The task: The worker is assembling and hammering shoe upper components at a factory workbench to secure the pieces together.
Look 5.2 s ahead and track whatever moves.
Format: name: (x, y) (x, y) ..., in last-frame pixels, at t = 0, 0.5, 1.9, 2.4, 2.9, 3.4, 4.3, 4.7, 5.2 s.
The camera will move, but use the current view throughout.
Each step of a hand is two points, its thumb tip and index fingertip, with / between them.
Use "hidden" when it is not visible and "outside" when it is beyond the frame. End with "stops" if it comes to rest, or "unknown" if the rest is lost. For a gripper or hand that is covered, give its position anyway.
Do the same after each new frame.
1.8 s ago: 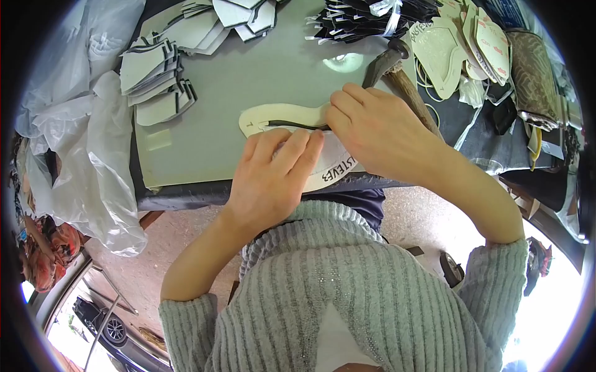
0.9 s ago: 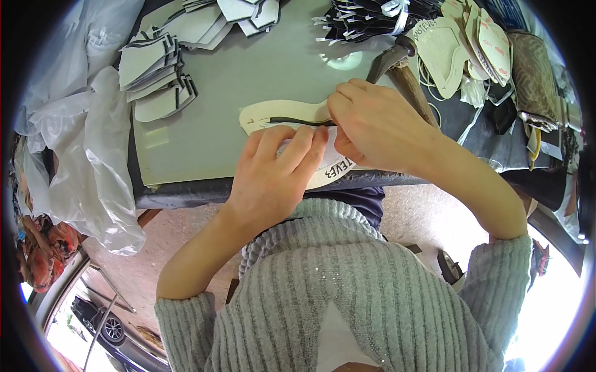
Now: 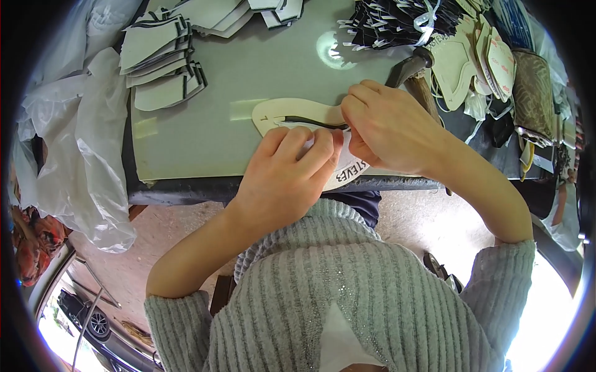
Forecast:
wooden-handled hammer: (426, 98) (426, 98) (426, 98) (426, 98) (426, 98) (431, 100) (400, 133) (401, 134) (418, 151)
cream template with black lettering: (317, 136) (323, 138) (329, 143) (330, 141) (334, 142) stops
white shoe piece with black trim: (335, 149) (340, 149) (340, 149) (340, 148) (341, 148) (347, 146) (341, 149) stops
left hand: (317, 164)/(336, 136) (327, 162)/(343, 133) (318, 150)/(341, 130) (318, 156)/(335, 130) (323, 157)/(336, 131) (324, 152)/(342, 128) (316, 152)/(329, 129) (315, 145)/(331, 134) (307, 155)/(326, 137)
right hand: (359, 134)/(358, 119) (385, 124)/(384, 110) (386, 151)/(361, 126) (385, 145)/(354, 123) (384, 143)/(351, 125) (427, 109)/(434, 87) (384, 140)/(405, 138) (383, 147)/(406, 144) (395, 154)/(414, 147)

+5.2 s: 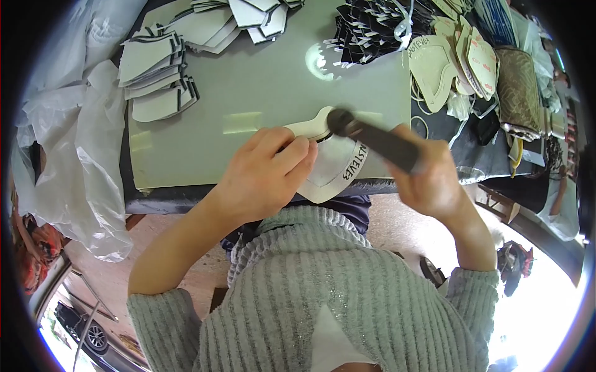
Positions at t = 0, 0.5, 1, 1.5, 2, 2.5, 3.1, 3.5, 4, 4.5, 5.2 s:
wooden-handled hammer: (399, 153) (389, 167) (375, 173) (376, 166) (382, 166) (366, 169) (357, 170) (352, 168) (351, 163) (348, 147) (352, 148)
cream template with black lettering: (319, 153) (316, 159) (316, 163) (315, 165) (313, 165) (312, 167) (310, 169) (309, 169) (308, 170) (307, 176) (310, 175)
white shoe piece with black trim: (326, 158) (325, 169) (324, 176) (321, 174) (322, 173) (318, 177) stops
left hand: (295, 163)/(312, 145) (293, 173)/(304, 153) (296, 177)/(306, 161) (284, 172)/(298, 156) (287, 177)/(297, 163) (276, 175)/(287, 162) (277, 175)/(284, 163) (277, 176)/(283, 166) (281, 175)/(284, 159) (284, 173)/(271, 146) (283, 173)/(264, 130)
right hand: (376, 157)/(395, 150) (388, 172)/(389, 159) (360, 180)/(386, 171) (358, 176)/(376, 163) (347, 171)/(376, 161) (346, 176)/(367, 162) (336, 178)/(362, 166) (334, 176)/(358, 167) (327, 173)/(355, 158) (329, 162)/(351, 141) (323, 159)/(346, 136)

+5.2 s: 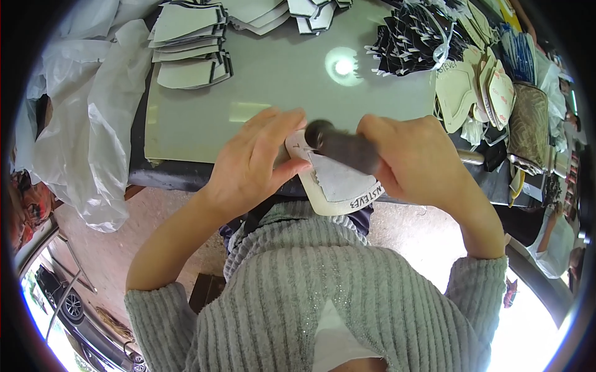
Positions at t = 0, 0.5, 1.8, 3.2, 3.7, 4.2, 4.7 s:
wooden-handled hammer: (377, 153) (400, 179) (370, 129) (388, 138) (385, 133) stops
cream template with black lettering: (334, 172) (329, 151) (311, 120) (331, 126) (326, 129) stops
white shoe piece with black trim: (336, 179) (328, 155) (159, 26) (185, 22) stops
left hand: (302, 166)/(296, 119) (306, 116)/(327, 70) (155, 13)/(144, 3) (311, 117)/(301, 103) (316, 140)/(302, 113) (316, 141)/(304, 116) (316, 140)/(306, 115)
right hand: (348, 158)/(373, 141) (384, 184)/(398, 182) (359, 120)/(353, 129) (363, 135)/(376, 136) (358, 140)/(375, 135) stops

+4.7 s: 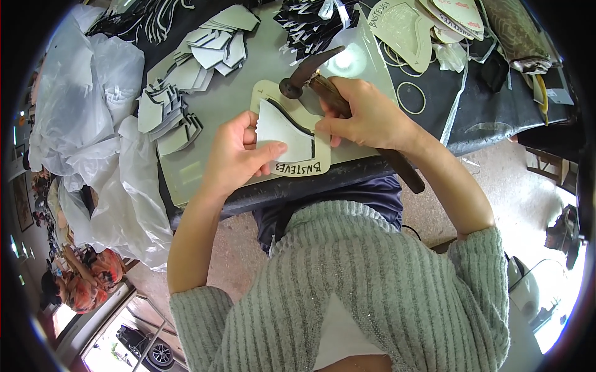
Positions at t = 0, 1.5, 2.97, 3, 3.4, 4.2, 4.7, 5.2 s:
wooden-handled hammer: (345, 108) (341, 117) (326, 112) (326, 112) (328, 107) (325, 118) (366, 128) (364, 125)
cream template with black lettering: (291, 132) (290, 133) (287, 132) (288, 132) (290, 141) (288, 144) (292, 139) (292, 139)
white shoe piece with black trim: (283, 136) (284, 136) (284, 135) (284, 135) (287, 144) (290, 145) (299, 141) (302, 142)
left hand: (284, 145)/(273, 128) (285, 146)/(273, 130) (274, 140)/(244, 147) (274, 140)/(244, 147) (279, 152)/(264, 161) (288, 150)/(269, 121) (294, 137)/(285, 123) (292, 142)/(300, 132)
right hand: (323, 126)/(335, 116) (319, 137)/(336, 119) (315, 147)/(328, 113) (315, 147)/(328, 113) (317, 140)/(328, 105) (306, 127)/(310, 121) (347, 141)/(368, 130) (348, 136)/(371, 126)

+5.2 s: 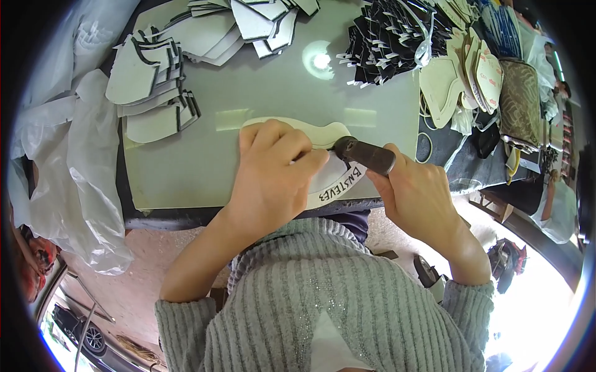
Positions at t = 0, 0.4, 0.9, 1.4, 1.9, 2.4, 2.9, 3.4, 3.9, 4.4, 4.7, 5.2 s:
wooden-handled hammer: (387, 167) (387, 169) (396, 171) (394, 168) (380, 170) (376, 172) (391, 162) (393, 163) (384, 171) (376, 171) (377, 171) (367, 173)
cream template with black lettering: (309, 160) (310, 161) (310, 161) (310, 164) (309, 165) (311, 166) (334, 156) stops
white shoe piece with black trim: (322, 167) (326, 168) (327, 168) (327, 171) (321, 173) (321, 173) (341, 167) (338, 165) (332, 169) (331, 171) (330, 171) (325, 172)
left hand: (308, 163)/(323, 157) (309, 170)/(329, 157) (310, 168)/(326, 158) (306, 172)/(324, 159) (298, 171)/(318, 157) (294, 172)/(312, 161) (317, 159)/(331, 148) (303, 168)/(322, 153) (299, 165)/(316, 151) (295, 167)/(315, 153) (290, 167)/(310, 153) (290, 164)/(304, 151)
right hand: (368, 173)/(393, 170) (367, 173)/(393, 170) (366, 173)/(394, 170) (369, 173)/(395, 168) (362, 172)/(390, 170) (361, 177)/(385, 171) (369, 170)/(397, 168) (373, 170)/(397, 165) (364, 172)/(388, 166) (359, 178)/(381, 171) (356, 175)/(382, 169) (346, 174)/(375, 171)

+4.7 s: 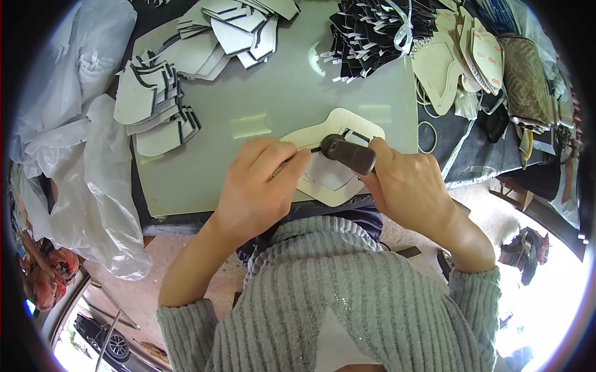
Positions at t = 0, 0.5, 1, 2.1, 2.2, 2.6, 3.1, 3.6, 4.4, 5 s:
wooden-handled hammer: (377, 166) (367, 168) (368, 171) (361, 162) (363, 158) (357, 166) (353, 162) (357, 167) (359, 143) (360, 137)
cream template with black lettering: (332, 157) (332, 155) (332, 154) (329, 148) (328, 148) (329, 147) (326, 147) (324, 164) (291, 158) (287, 154)
white shoe piece with black trim: (329, 169) (324, 170) (324, 169) (325, 162) (325, 162) (322, 165) (322, 168) (318, 179) (285, 165) (151, 102)
left hand: (291, 169)/(307, 153) (290, 165)/(301, 152) (290, 173)/(297, 158) (289, 174)/(295, 160) (289, 175)/(295, 160) (291, 175)/(293, 160) (291, 174)/(292, 162) (283, 175)/(275, 170) (291, 170)/(265, 142) (131, 100)/(85, 98)
right hand: (356, 171)/(383, 162) (346, 171)/(374, 165) (346, 171)/(373, 165) (340, 166)/(370, 162) (340, 166)/(371, 162) (335, 170)/(369, 166) (334, 172)/(365, 164) (332, 175)/(360, 159) (340, 131)/(331, 130) (341, 126)/(338, 135)

